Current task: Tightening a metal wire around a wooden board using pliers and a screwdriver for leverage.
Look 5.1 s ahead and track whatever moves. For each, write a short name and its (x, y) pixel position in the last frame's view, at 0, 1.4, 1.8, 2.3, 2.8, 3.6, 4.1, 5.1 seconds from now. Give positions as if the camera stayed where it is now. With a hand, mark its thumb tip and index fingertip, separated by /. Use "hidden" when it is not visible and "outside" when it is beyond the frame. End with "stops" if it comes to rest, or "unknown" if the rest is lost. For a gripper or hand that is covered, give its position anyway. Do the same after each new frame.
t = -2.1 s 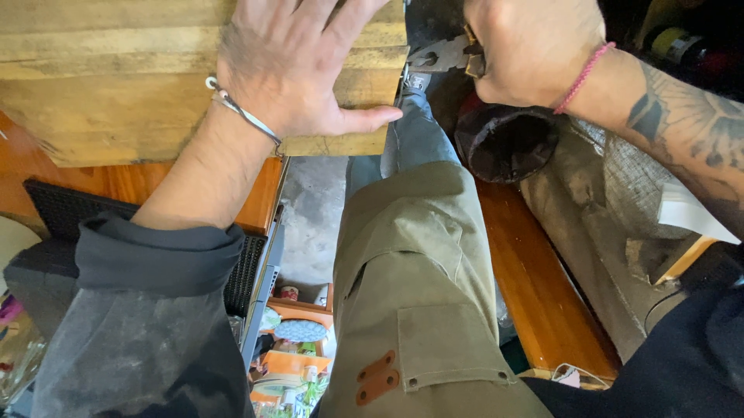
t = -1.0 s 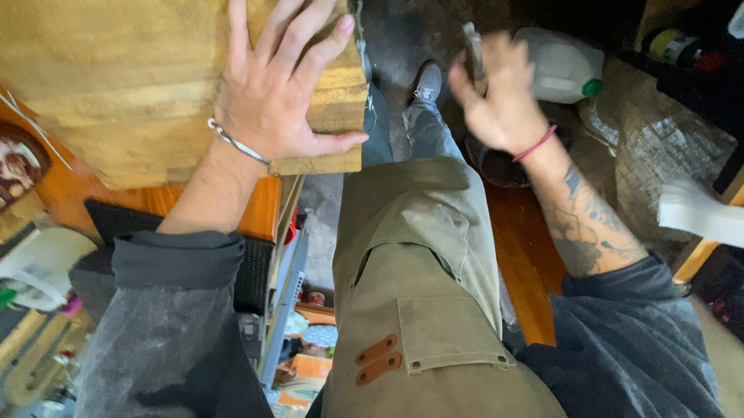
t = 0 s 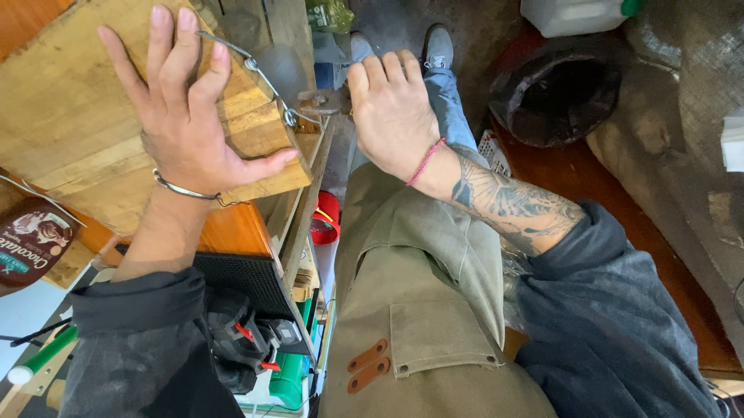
metal pliers: (330, 101) (322, 61) (287, 51) (291, 59) (304, 64) (331, 69) (305, 80) (308, 76)
wooden board: (134, 116) (123, 86) (125, 90) (111, 103) (111, 100) (125, 102) (119, 104) (116, 113)
twisted metal wire: (277, 96) (271, 91) (265, 86) (266, 89) (266, 89) (269, 88) (269, 87) (275, 88)
left hand: (301, 150)/(227, 46) (284, 147)/(225, 53) (278, 142)/(208, 46) (223, 100)/(116, 9) (224, 99)/(105, 5) (241, 108)/(127, 4) (246, 107)/(125, 1) (271, 118)/(129, 9)
right hand: (370, 99)/(362, 88) (306, 82)/(299, 90) (265, 105)/(274, 91) (269, 112)/(279, 96) (281, 102)/(284, 97) (342, 87)/(335, 69) (321, 86)/(315, 67) (314, 91)/(339, 55)

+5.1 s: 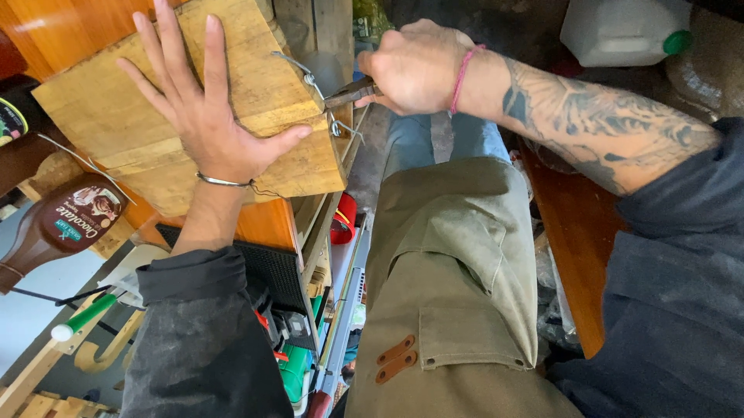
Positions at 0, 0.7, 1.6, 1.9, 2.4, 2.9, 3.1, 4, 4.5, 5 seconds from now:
metal pliers: (353, 92) (348, 90) (353, 98) (357, 93) (367, 95) (355, 87) (351, 92) (358, 85) (360, 90) (362, 71)
wooden board: (189, 114) (184, 110) (181, 110) (179, 110) (179, 110) (184, 110) (181, 112) stops
left hand: (318, 129)/(214, 27) (317, 129)/(211, 27) (318, 129)/(212, 28) (317, 126)/(214, 27) (294, 115)/(211, 25) (298, 113)/(212, 23) (295, 113)/(211, 24) (302, 114)/(219, 29) stops
right hand: (357, 106)/(383, 75) (348, 117)/(349, 77) (365, 105)/(363, 79) (380, 97)/(375, 68) (363, 121)/(379, 90) (357, 104)/(350, 69) (355, 107)/(360, 74) (359, 98)/(383, 60) (361, 105)/(405, 74) (360, 102)/(389, 61)

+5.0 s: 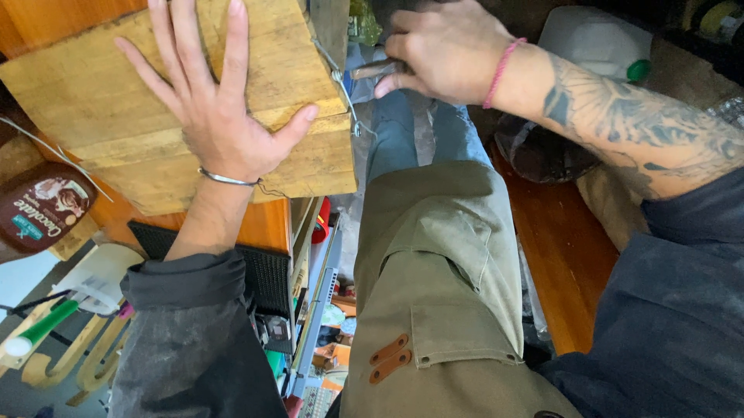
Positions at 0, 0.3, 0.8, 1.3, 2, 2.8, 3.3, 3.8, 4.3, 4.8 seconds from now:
metal pliers: (379, 70) (381, 87) (384, 98) (396, 95) (448, 140) (432, 112) (446, 67) (435, 65) (390, 74) (386, 77)
wooden board: (186, 99) (186, 98) (167, 112) (175, 119) (181, 99) (159, 141) (197, 118) (204, 124) (219, 133) (219, 145)
twisted metal wire: (348, 100) (348, 100) (353, 96) (350, 106) (323, 85) (323, 85) (323, 85) (323, 85) (343, 94) (340, 98)
left hand: (324, 107)/(240, 11) (330, 112)/(241, 13) (326, 105)/(249, 11) (320, 100)/(250, 19) (317, 107)/(229, 3) (304, 107)/(210, 17) (292, 50)/(176, 46) (294, 43)/(174, 54) (282, 52)/(189, 67) (276, 50)/(189, 64)
right hand: (376, 101)/(406, 62) (387, 99)/(403, 71) (399, 105)/(425, 85) (415, 114)/(437, 83) (421, 147)/(422, 152) (417, 129)/(409, 141) (430, 88)/(437, 108) (433, 87)/(428, 90) (388, 87)/(382, 66) (389, 92)/(401, 73)

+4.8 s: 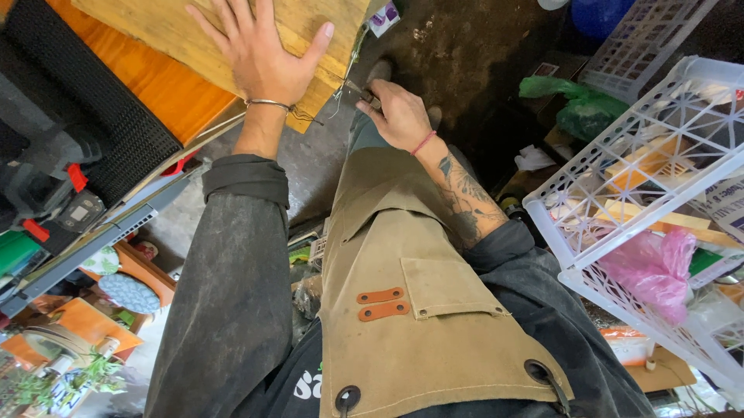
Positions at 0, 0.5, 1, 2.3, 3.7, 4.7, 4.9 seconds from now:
metal pliers: (364, 95) (364, 107) (369, 112) (378, 94) (367, 96) (358, 97) (356, 102)
wooden board: (238, 29) (249, 44) (249, 41) (225, 23) (231, 31) outside outside
left hand: (333, 21)/outside (338, 30)/outside (353, 39)/outside (339, 38)/outside (357, 55)/outside (357, 58)/outside (353, 50)/outside
right hand: (360, 105)/(373, 101) (356, 111)/(371, 114) (363, 113)/(376, 124) (369, 99)/(373, 98) (361, 103)/(384, 116) (347, 104)/(364, 111) (344, 108)/(360, 120)

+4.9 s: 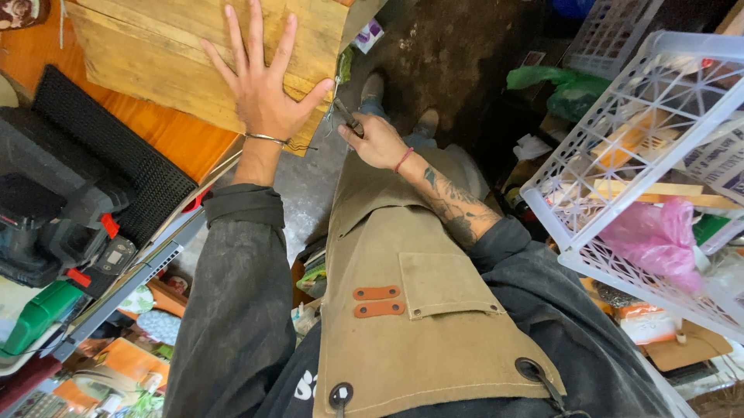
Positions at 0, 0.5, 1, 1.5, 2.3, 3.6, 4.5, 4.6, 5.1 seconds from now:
metal pliers: (350, 120) (365, 118) (381, 110) (386, 113) (376, 110) (389, 154) (361, 103) (360, 104) (365, 122)
wooden board: (209, 52) (235, 100) (235, 100) (235, 100) (235, 100) (262, 89) (249, 71) (250, 76) (242, 68)
twisted metal wire: (335, 95) (348, 102) (366, 98) (372, 99) (366, 101) (354, 97) (343, 93) (342, 95) (337, 105)
left hand: (338, 75)/(296, 14) (304, 102)/(290, 84) (383, 124)/(380, 115) (361, 127)/(381, 108) (359, 109)/(394, 104) (343, 122)/(354, 127) (324, 104)/(312, 107) (317, 104)/(304, 108) (319, 149)/(318, 149)
right hand: (339, 127)/(356, 135) (356, 127)/(366, 124) (387, 128)/(394, 119) (383, 131)/(393, 120) (373, 128)/(391, 124) (379, 165)/(391, 175) (360, 116)/(363, 103) (356, 115)/(361, 95) (363, 131)/(362, 117)

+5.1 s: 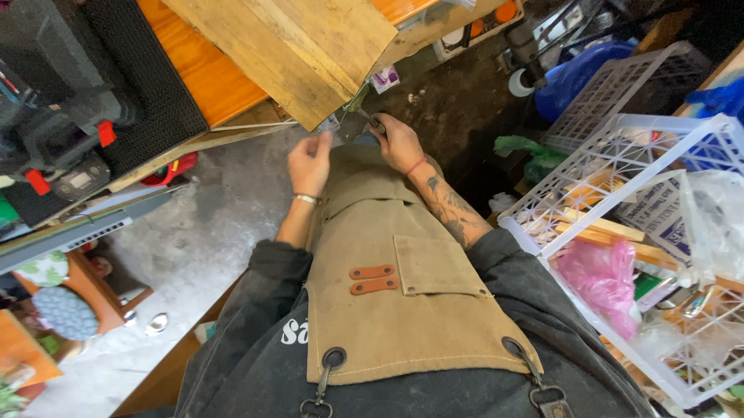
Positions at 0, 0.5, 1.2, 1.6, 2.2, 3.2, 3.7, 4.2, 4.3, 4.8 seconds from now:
metal pliers: (373, 122) (364, 124) (368, 130) (364, 136) (362, 132) (366, 140) (372, 130) (388, 131) (379, 133) (377, 132)
wooden board: (285, 35) (283, 39) (266, 32) (271, 26) (263, 18) (275, 9) (276, 2) (275, 3) outside outside
twisted metal wire: (355, 99) (348, 109) (363, 111) (358, 115) (351, 113) (363, 97) stops
left hand: (327, 129)/(324, 133) (322, 93)/(322, 65) (342, 88)/(351, 46) (344, 86)/(356, 39) (345, 81)/(357, 36) (305, 112)/(342, 80) (326, 105)/(365, 73) (326, 122)/(366, 71) (327, 118)/(365, 69) (326, 114)/(363, 67)
right hand: (370, 129)/(372, 117) (379, 141)/(376, 114) (367, 143)/(376, 136) (351, 136)/(369, 156) (350, 143)/(374, 160) (351, 140)/(350, 160) (358, 121)/(356, 127) (373, 121)/(370, 126) (368, 122)/(366, 127) (363, 116)/(364, 118)

